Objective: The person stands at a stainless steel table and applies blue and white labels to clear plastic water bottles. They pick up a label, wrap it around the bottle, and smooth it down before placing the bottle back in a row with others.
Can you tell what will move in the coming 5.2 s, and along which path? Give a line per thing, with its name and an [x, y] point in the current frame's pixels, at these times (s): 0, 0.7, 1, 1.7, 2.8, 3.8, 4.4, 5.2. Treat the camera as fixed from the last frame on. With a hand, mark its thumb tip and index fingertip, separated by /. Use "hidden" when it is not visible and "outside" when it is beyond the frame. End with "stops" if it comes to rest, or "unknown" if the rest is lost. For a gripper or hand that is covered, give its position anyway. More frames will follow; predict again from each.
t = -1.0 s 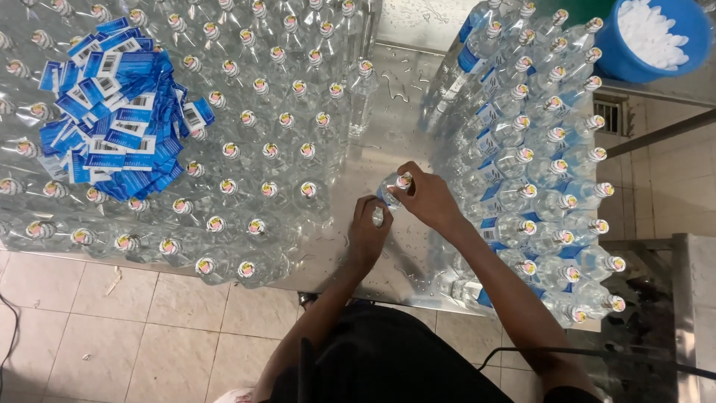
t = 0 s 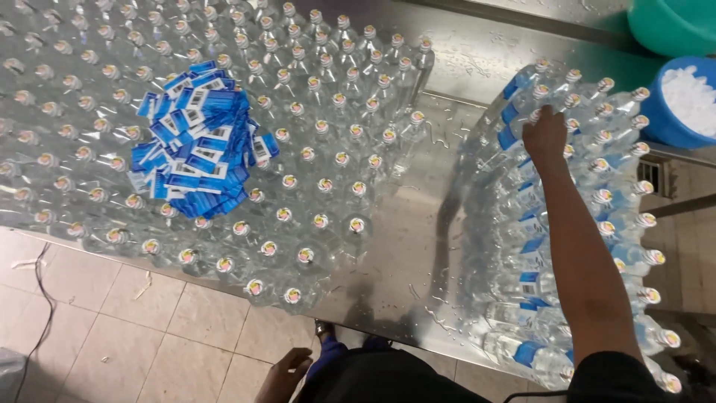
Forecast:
clear plastic water bottle: [403, 146] [415, 169] [415, 227] [387, 273] [427, 259] [427, 259] [427, 259] [433, 257]
blue and white sleeve label: hidden hidden [167, 183] [266, 233] [443, 283] [421, 307] [439, 247] [433, 251]
left hand: [309, 361]/[310, 354] [170, 199]/[183, 169] [187, 192]/[182, 183] [253, 242]/[248, 223] [426, 274]/[422, 263] [413, 282]/[413, 287] [437, 243]/[435, 221] [438, 231]/[439, 228]
right hand: [526, 124]/[542, 108] [423, 153]/[431, 148] [435, 220]/[443, 214] [395, 253]/[406, 233] [439, 286]/[461, 264] [442, 295]/[441, 300] [459, 244]/[453, 239] [441, 257]/[450, 241]

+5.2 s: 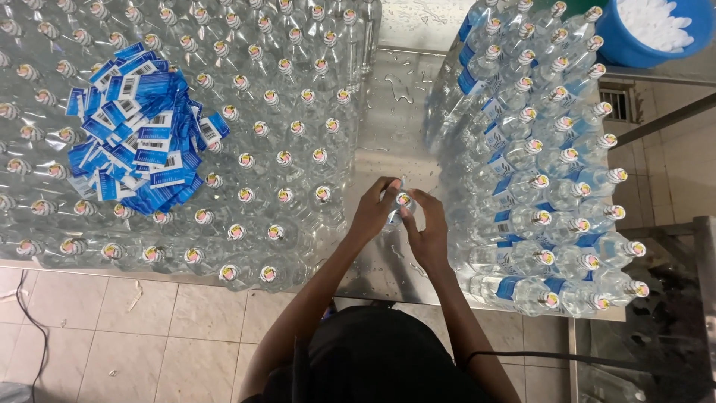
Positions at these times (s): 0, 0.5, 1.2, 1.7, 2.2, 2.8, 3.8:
left hand: [398, 183]/[402, 181] [387, 193]/[393, 183] [385, 196]/[393, 185] [380, 199]/[389, 188] [377, 200]/[386, 189] [393, 225]/[382, 220] [377, 198]/[370, 188]
right hand: [405, 208]/[412, 191] [394, 223]/[420, 198] [394, 226]/[418, 205] [393, 227]/[416, 206] [392, 227]/[415, 207] [393, 208]/[394, 193] [391, 186]/[404, 177]

